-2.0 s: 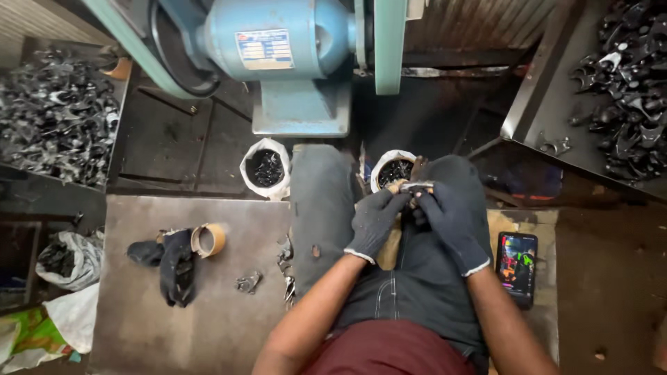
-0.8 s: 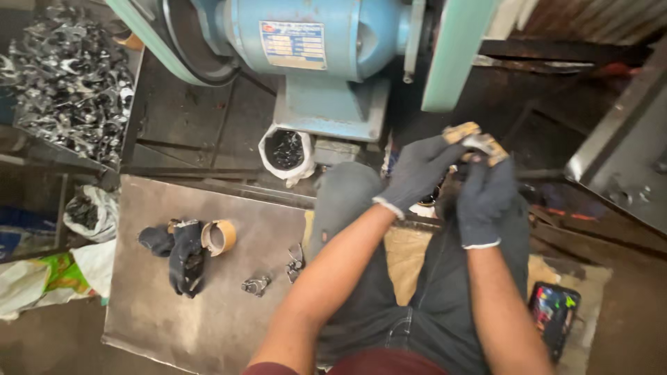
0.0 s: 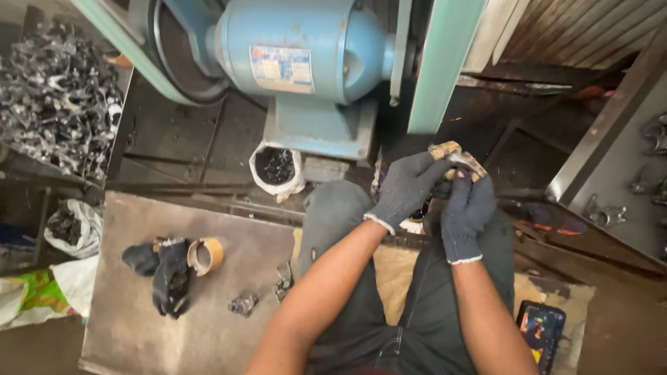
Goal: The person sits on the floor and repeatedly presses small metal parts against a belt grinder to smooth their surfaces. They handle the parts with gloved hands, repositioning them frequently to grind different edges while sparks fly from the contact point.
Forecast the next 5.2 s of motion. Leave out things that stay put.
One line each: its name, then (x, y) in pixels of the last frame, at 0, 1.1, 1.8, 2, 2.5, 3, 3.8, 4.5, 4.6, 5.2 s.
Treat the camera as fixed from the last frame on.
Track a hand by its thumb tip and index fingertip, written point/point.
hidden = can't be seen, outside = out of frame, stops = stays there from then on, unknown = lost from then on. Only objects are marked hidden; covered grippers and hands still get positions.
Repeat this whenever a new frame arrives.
small forked metal part: (461, 161) (425, 168) (433, 156) (431, 145) (428, 164) (412, 148) (441, 150) (421, 188) (426, 185) (415, 150)
left hand: (442, 163)/(438, 167) (423, 162)/(419, 160) (425, 150)/(418, 162) (426, 147)/(420, 153) (418, 169)/(415, 152) (405, 149)/(397, 159) (435, 155)/(431, 161) (419, 186)/(419, 187) (419, 183)/(423, 187) (411, 155)/(413, 151)
right hand: (460, 174)/(463, 164) (431, 173)/(434, 168) (435, 158)/(435, 156) (436, 154)/(435, 152) (432, 166)/(425, 163) (420, 149)/(415, 150) (452, 147)/(449, 150) (419, 202)/(418, 173) (421, 205)/(420, 171) (415, 152)/(410, 150)

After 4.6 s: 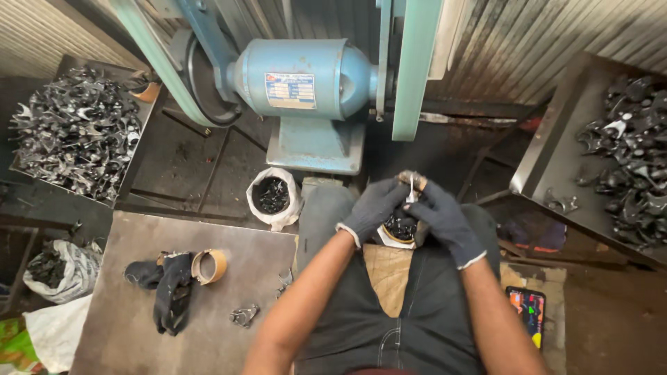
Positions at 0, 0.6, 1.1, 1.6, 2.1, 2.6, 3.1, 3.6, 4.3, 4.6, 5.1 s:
small forked metal part: (412, 190) (400, 167) (406, 169) (405, 178) (400, 167) (416, 169) (423, 146) hidden hidden hidden hidden
small forked metal part: (568, 204) (568, 204) (568, 204) (568, 204) (568, 204) (568, 204) (568, 204) (510, 200) (426, 194) (428, 194) (410, 163)
left hand: (405, 188)/(410, 194) (397, 171)/(399, 169) (399, 168)/(395, 171) (398, 172)/(395, 181) (395, 171)/(401, 175) (408, 178)/(402, 185) (410, 170)/(419, 166) (420, 211)/(410, 211) (416, 200)/(416, 182) (420, 201)/(419, 180) (395, 175)/(390, 176)
right hand: (409, 206)/(406, 178) (400, 167)/(396, 167) (401, 178)/(398, 161) (402, 193)/(398, 169) (399, 168)/(393, 164) (421, 175)/(419, 159) (427, 145)/(427, 137) (550, 194)/(580, 194) (419, 200)/(442, 174) (430, 199)/(429, 193) (413, 175)/(410, 173)

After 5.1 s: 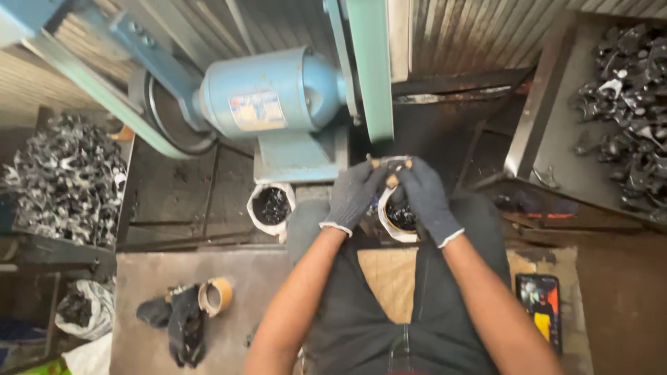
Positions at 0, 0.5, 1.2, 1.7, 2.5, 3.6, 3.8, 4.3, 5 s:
small forked metal part: (393, 164) (386, 161) (387, 160) (416, 163) (384, 156) (391, 170) (383, 160) (395, 157) (403, 172)
left hand: (383, 174)/(379, 175) (379, 165)/(375, 174) (382, 162)/(380, 167) (409, 169)/(399, 173) (379, 165)/(383, 173) (380, 171)/(376, 170) (377, 165)/(373, 173) (392, 163)/(387, 173) (393, 168)/(389, 168)
right hand: (401, 172)/(398, 169) (395, 171)/(395, 167) (397, 167)/(393, 163) (422, 169)/(422, 158) (392, 168)/(395, 166) (398, 176)/(395, 174) (390, 168)/(391, 170) (408, 162)/(405, 161) (401, 181)/(405, 156)

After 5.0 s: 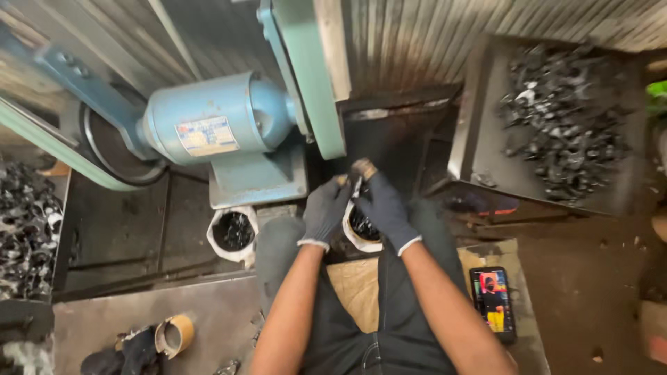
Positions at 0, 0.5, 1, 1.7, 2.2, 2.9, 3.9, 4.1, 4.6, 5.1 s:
small forked metal part: (356, 185) (353, 197) (344, 178) (344, 177) (348, 185) (359, 179) hidden hidden hidden hidden
small forked metal part: (484, 179) (484, 179) (484, 179) (484, 179) (484, 179) (484, 179) (487, 175) (476, 165) (354, 188) (333, 172)
left hand: (348, 182)/(344, 182) (345, 196)/(352, 197) (341, 180)/(346, 183) (337, 176)/(336, 187) (340, 186)/(347, 189) (353, 190)/(352, 196) (372, 214)/(368, 215) (390, 218)/(383, 215) (353, 194)/(343, 189) (328, 178)/(328, 185)
right hand: (357, 194)/(358, 169) (355, 216)/(344, 192) (344, 180)/(342, 179) (341, 184)/(335, 173) (348, 199)/(340, 184) (362, 185)/(358, 171) (480, 179)/(499, 164) (475, 167)/(492, 154) (365, 193)/(360, 191) (344, 177)/(345, 181)

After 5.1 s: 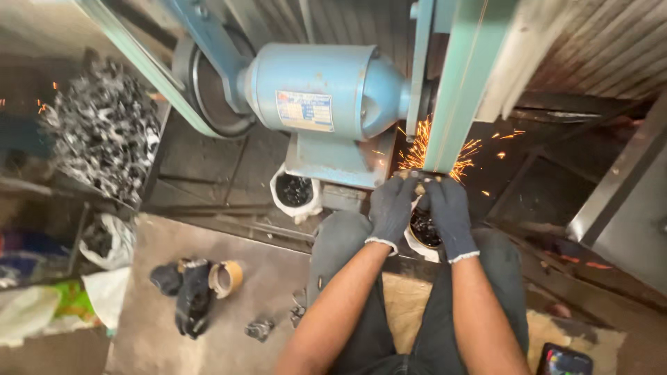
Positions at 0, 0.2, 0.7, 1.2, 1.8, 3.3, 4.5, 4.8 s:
small forked metal part: (426, 177) (447, 179) (444, 192) (471, 195) (439, 181) (431, 177) (450, 210) (441, 239)
left hand: (415, 178)/(411, 183) (441, 177)/(437, 186) (432, 188)/(427, 187) (458, 193)/(448, 192) (428, 180)/(434, 186) (419, 182)/(413, 185) (436, 196)/(430, 190) (430, 218)/(429, 214)
right hand: (432, 180)/(431, 183) (458, 181)/(456, 177) (450, 193)/(447, 184) (474, 195)/(477, 183) (442, 187)/(441, 187) (433, 184)/(430, 184) (438, 207)/(455, 187) (427, 232)/(427, 203)

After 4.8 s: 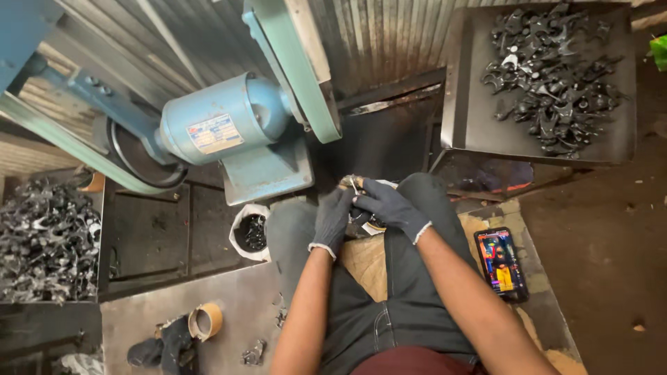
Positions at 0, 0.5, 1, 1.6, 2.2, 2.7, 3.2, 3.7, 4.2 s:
small forked metal part: (354, 189) (342, 168) (353, 168) (347, 161) (348, 164) (361, 163) (354, 149) hidden hidden
shiny silver forked metal part: (510, 61) (510, 61) (510, 61) (510, 61) (510, 61) (510, 61) (510, 61) (509, 68) (371, 182)
left hand: (351, 187)/(352, 187) (339, 173)/(347, 175) (346, 175)/(349, 179) (340, 165)/(341, 171) (351, 172)/(354, 175) (353, 170)/(354, 178) (355, 168)/(358, 160) (382, 200)/(377, 202) (372, 198)/(366, 176)
right hand: (354, 199)/(345, 178) (339, 175)/(334, 170) (352, 182)/(343, 163) (347, 176)/(340, 160) (345, 167)/(339, 163) (363, 163)/(362, 144) (363, 144)/(360, 137) (502, 95)/(501, 90) (387, 193)/(377, 183)

